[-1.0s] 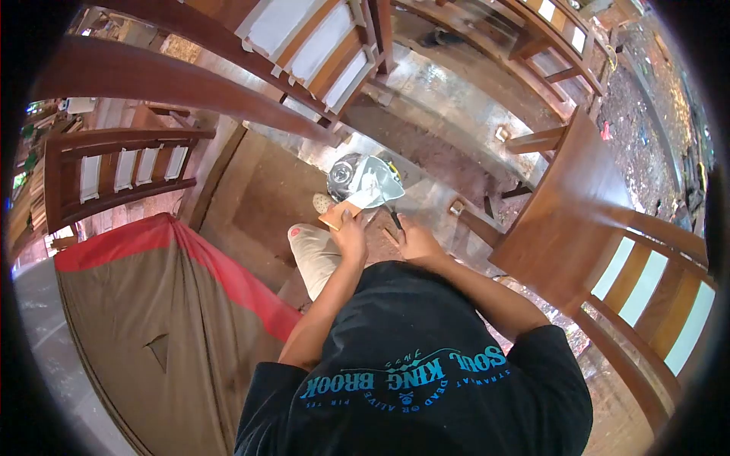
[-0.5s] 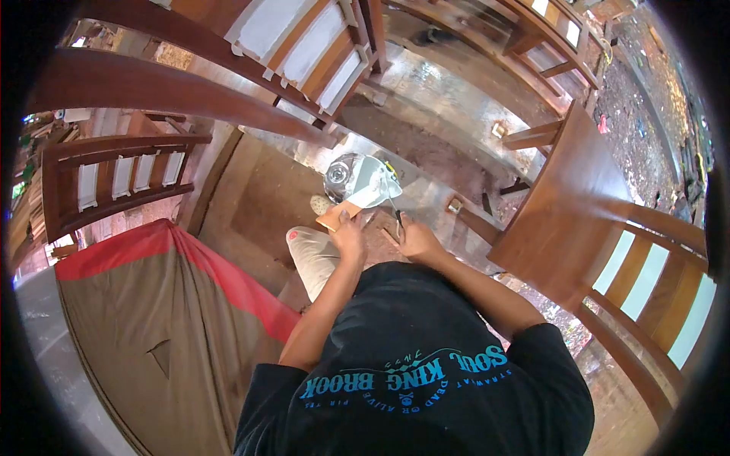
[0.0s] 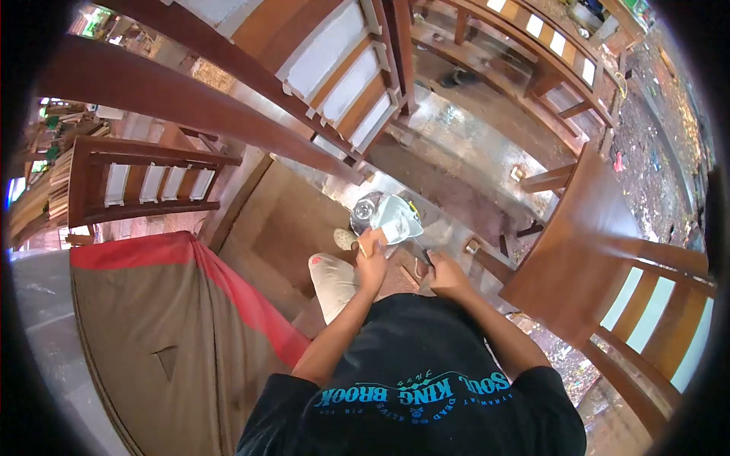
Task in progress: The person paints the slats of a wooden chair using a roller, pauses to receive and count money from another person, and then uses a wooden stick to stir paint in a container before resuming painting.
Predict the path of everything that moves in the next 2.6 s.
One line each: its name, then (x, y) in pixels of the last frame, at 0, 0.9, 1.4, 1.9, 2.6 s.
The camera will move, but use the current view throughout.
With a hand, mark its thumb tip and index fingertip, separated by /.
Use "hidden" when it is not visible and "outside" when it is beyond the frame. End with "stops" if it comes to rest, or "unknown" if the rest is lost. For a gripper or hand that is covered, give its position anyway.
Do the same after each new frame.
small paint roller with black handle: (417, 244) (440, 249) (446, 260) (454, 252) (410, 252)
left hand: (377, 241)/(370, 228) (367, 237)/(364, 232) (363, 235)/(360, 238) (362, 240)/(360, 244) (370, 247)/(369, 249)
right hand: (429, 268)/(430, 252) (469, 275)/(465, 279) (486, 292)/(481, 302) (500, 294)/(479, 294) (435, 272)/(432, 271)

